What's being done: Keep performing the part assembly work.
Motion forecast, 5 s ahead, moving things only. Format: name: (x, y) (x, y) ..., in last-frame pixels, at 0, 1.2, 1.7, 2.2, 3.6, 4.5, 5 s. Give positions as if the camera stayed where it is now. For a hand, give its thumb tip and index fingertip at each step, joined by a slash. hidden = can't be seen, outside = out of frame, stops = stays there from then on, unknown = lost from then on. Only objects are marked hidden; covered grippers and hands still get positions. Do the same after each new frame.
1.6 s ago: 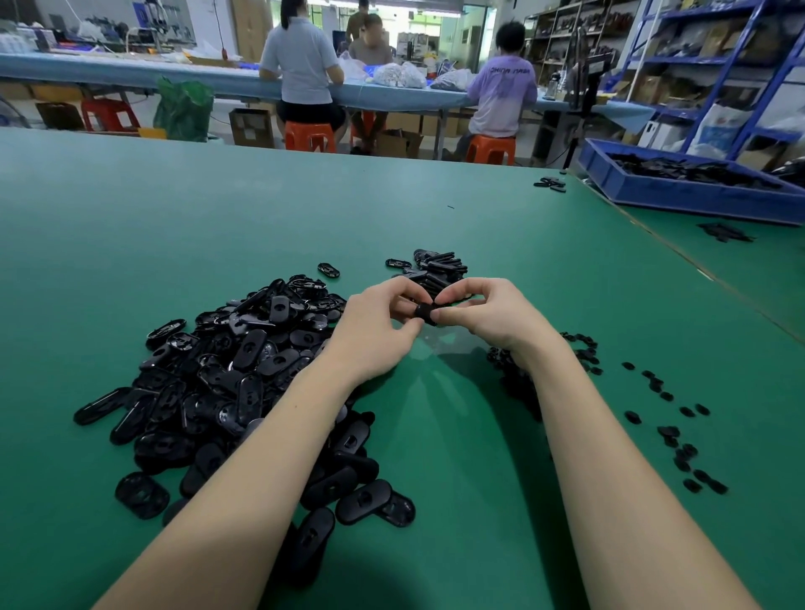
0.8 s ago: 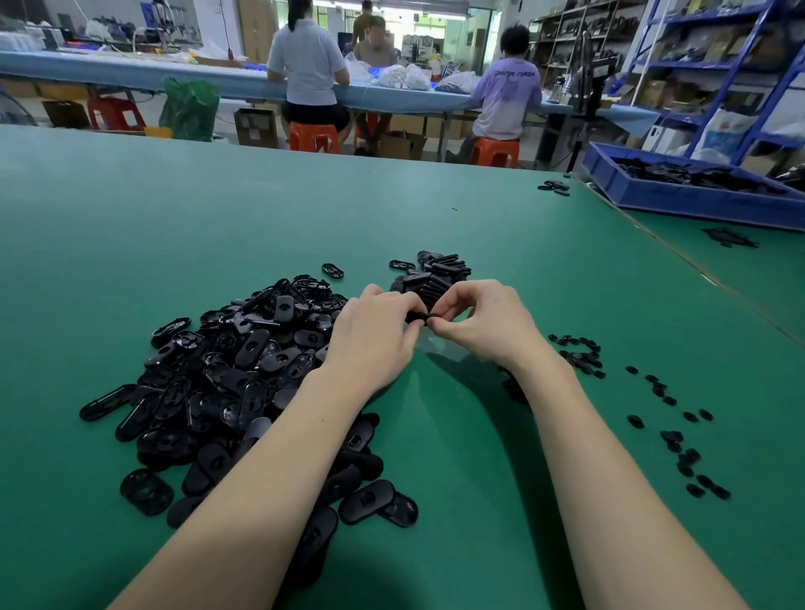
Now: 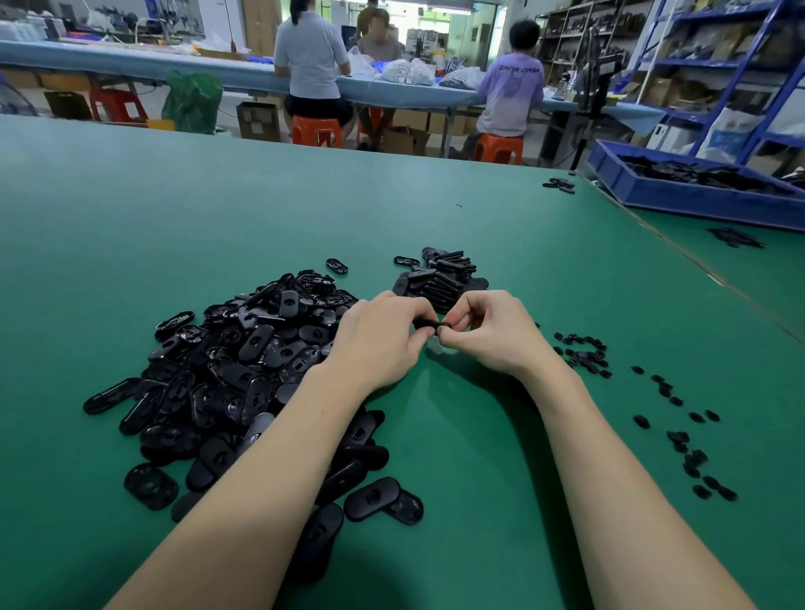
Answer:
black oval plastic plate: (428, 325) (426, 321) (453, 277) (446, 266) hidden hidden hidden
black oval plastic plate: hidden hidden hidden hidden (374, 331) (417, 316) (420, 316)
left hand: (434, 321)/(440, 315) (430, 318)/(433, 314) (433, 319)/(424, 305) (435, 328)/(431, 326) (364, 322)/(380, 324) (417, 328)/(419, 311) (413, 324)/(422, 307)
right hand: (440, 335)/(449, 332) (436, 331)/(444, 326) (457, 287)/(464, 283) (448, 271)/(454, 270) (407, 329)/(404, 332) (468, 307)/(458, 307) (502, 338)/(506, 338)

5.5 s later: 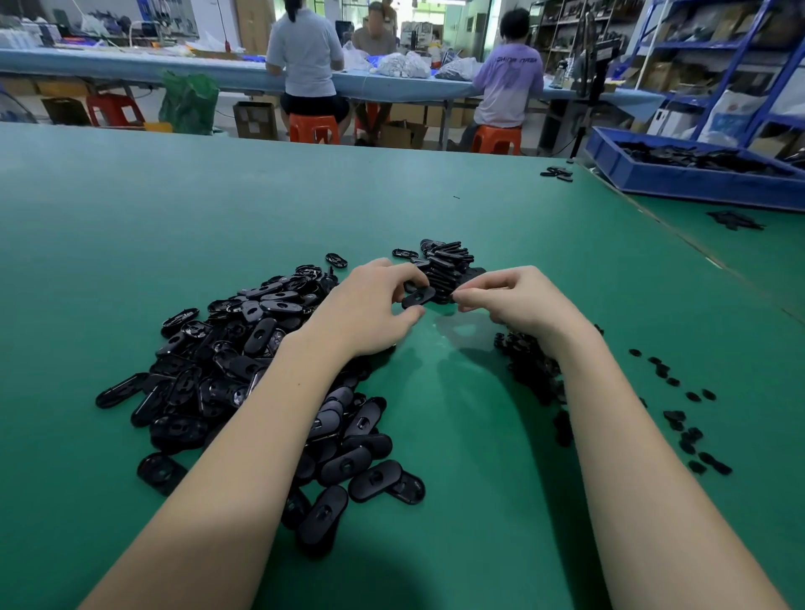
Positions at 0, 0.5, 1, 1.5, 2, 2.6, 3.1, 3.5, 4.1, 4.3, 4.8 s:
black oval plastic plate: (418, 297) (433, 308) (429, 315) (426, 298) (429, 314) (424, 310) (426, 306) (431, 300) (428, 289) (424, 288) (428, 294)
small black round cap: (454, 298) hidden hidden hidden (437, 297) (431, 309) (431, 306) (433, 300) hidden hidden hidden
left hand: (423, 306)/(429, 284) (432, 327)/(437, 275) (425, 320)/(429, 303) (425, 307)/(424, 284) (431, 317)/(428, 305) (429, 312)/(429, 298) (435, 308)/(430, 291) (436, 304)/(432, 285) (423, 291)/(429, 284) (425, 295)/(426, 284) (423, 301)/(428, 291)
right hand: (454, 293)/(453, 297) (437, 303)/(435, 309) (436, 308)/(433, 314) (441, 289)/(441, 289) (441, 291)/(440, 289) (437, 308)/(436, 304) (442, 307)/(439, 303) (437, 298)/(444, 287) (433, 295)/(443, 291) (433, 292)/(443, 291) (438, 301)/(446, 299)

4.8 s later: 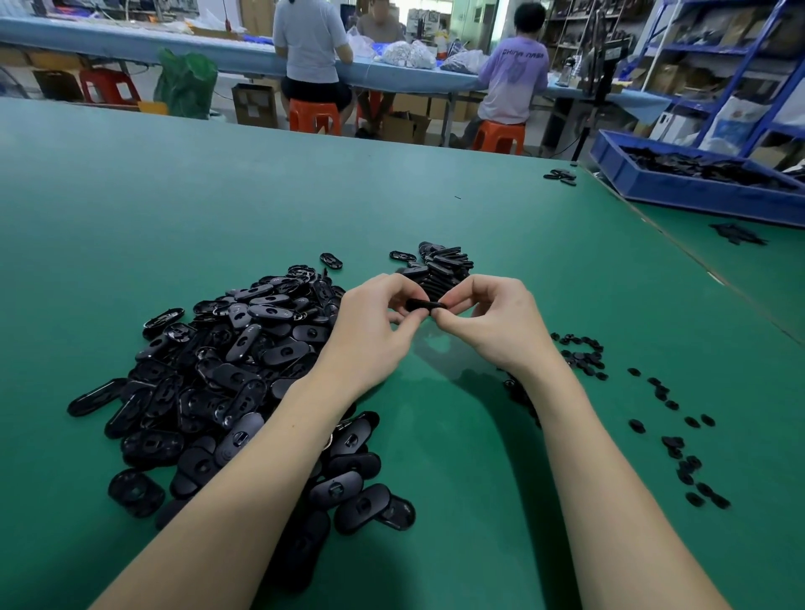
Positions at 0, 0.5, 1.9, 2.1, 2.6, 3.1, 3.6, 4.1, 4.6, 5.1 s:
black oval plastic plate: (425, 304) (421, 297) (418, 289) hidden hidden hidden hidden hidden hidden hidden
black oval plastic plate: hidden hidden hidden (366, 343) (372, 339) (424, 305) (428, 313) stops
left hand: (420, 311)/(426, 302) (417, 302)/(419, 291) (404, 298)/(420, 287) (373, 265)/(395, 258) (372, 274)/(389, 281) (417, 314)/(421, 298) (423, 319)/(426, 304) stops
right hand: (436, 312)/(444, 311) (428, 307)/(437, 292) (430, 288)/(424, 290) (403, 320)/(400, 325) (379, 339)/(379, 328) (434, 310)/(435, 301) (503, 339)/(504, 334) (502, 341)/(508, 325) (478, 317)/(470, 317) (441, 305)/(429, 301)

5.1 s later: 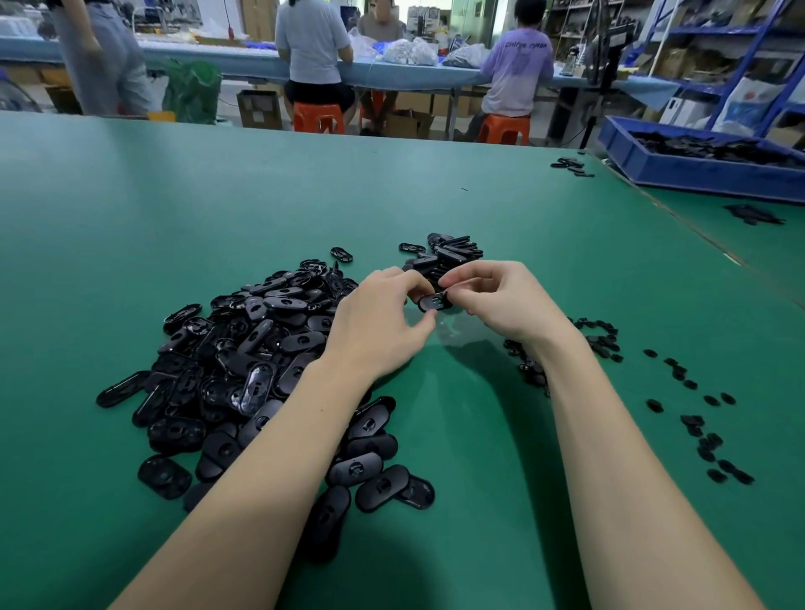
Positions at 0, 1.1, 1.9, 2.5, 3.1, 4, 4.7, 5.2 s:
black oval plastic plate: (434, 302) (434, 305) (436, 304) (432, 295) (428, 292) (435, 284) (447, 247) hidden
left hand: (433, 309)/(435, 297) (437, 308)/(438, 296) (438, 308)/(442, 292) (431, 296)/(434, 294) (428, 295)/(428, 291) (427, 287)/(421, 271) (428, 296)/(425, 290) (426, 279)/(429, 284)
right hand: (452, 292)/(440, 288) (441, 298)/(447, 300) (438, 302)/(452, 299) (439, 299)/(450, 297) (437, 295)/(447, 295) (443, 298)/(449, 282) (456, 247)/(459, 241) (452, 289)/(451, 287)

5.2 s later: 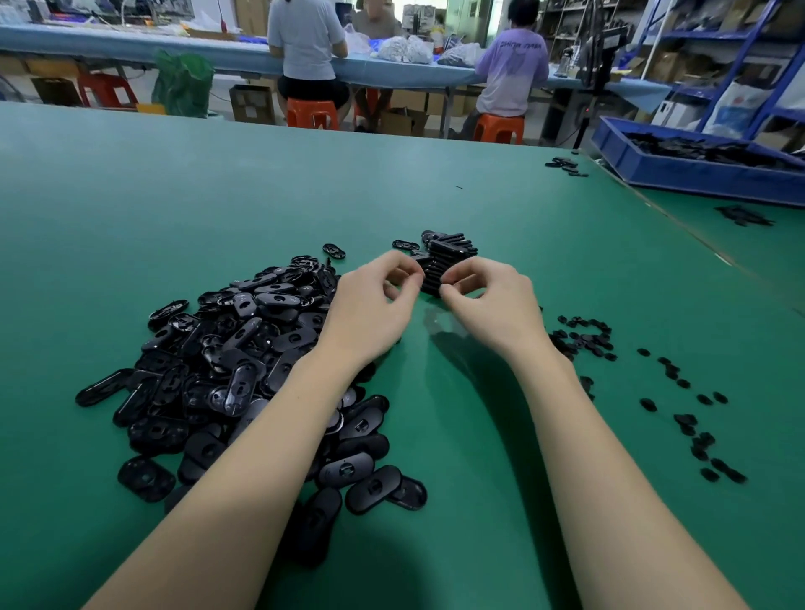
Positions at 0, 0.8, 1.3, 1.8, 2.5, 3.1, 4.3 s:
black oval plastic plate: hidden (386, 329) (410, 293) (423, 297) (428, 304) (432, 311) (431, 299)
small black round cap: hidden hidden hidden hidden hidden (505, 310) (437, 299)
left hand: (419, 276)/(422, 281) (388, 332)/(400, 317) (416, 306)/(414, 287) (421, 306)/(421, 287) (430, 313)/(427, 294) (434, 319)/(433, 300) (442, 304)/(440, 289)
right hand: (446, 286)/(444, 285) (421, 306)/(419, 310) (431, 311)/(425, 302) (432, 325)/(432, 300) (520, 303)/(508, 307) (507, 300)/(504, 306) (445, 299)/(446, 294)

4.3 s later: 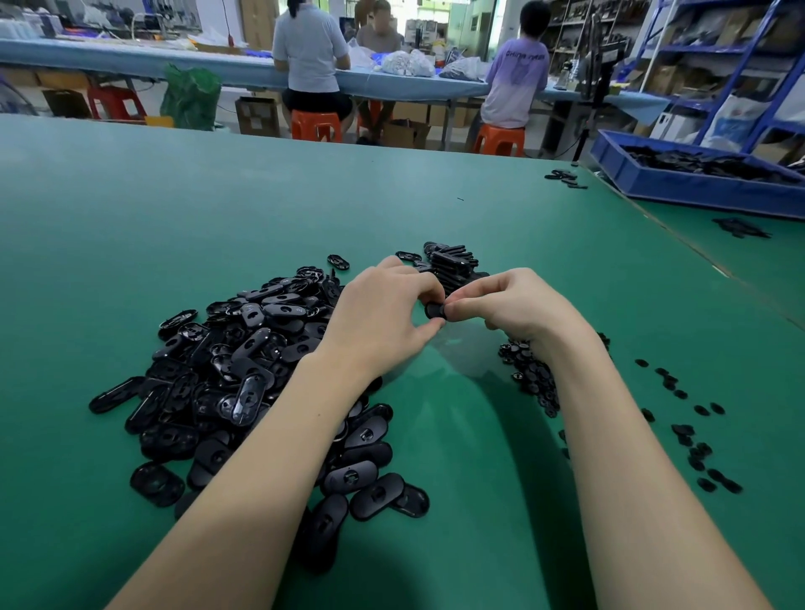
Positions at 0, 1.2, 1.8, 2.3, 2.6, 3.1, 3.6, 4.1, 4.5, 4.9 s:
black oval plastic plate: (434, 309) (446, 307) (447, 311) (437, 304) (439, 303) (440, 297) (439, 298) (438, 293) (455, 265) (453, 258)
left hand: (445, 315)/(443, 300) (435, 306)/(443, 293) (438, 314)/(444, 303) (439, 311)/(437, 300) (439, 314)/(442, 301) (441, 312)/(441, 296) (438, 311)/(436, 297) (425, 296)/(426, 285) (407, 280)/(412, 278) (409, 285)/(414, 287)
right hand: (448, 310)/(448, 305) (448, 309)/(453, 312) (446, 316)/(456, 313) (441, 310)/(449, 308) (444, 307)/(455, 304) (446, 305)/(454, 299) (442, 308)/(453, 294) (435, 302)/(438, 285) (463, 272)/(468, 267) (454, 250)/(469, 258)

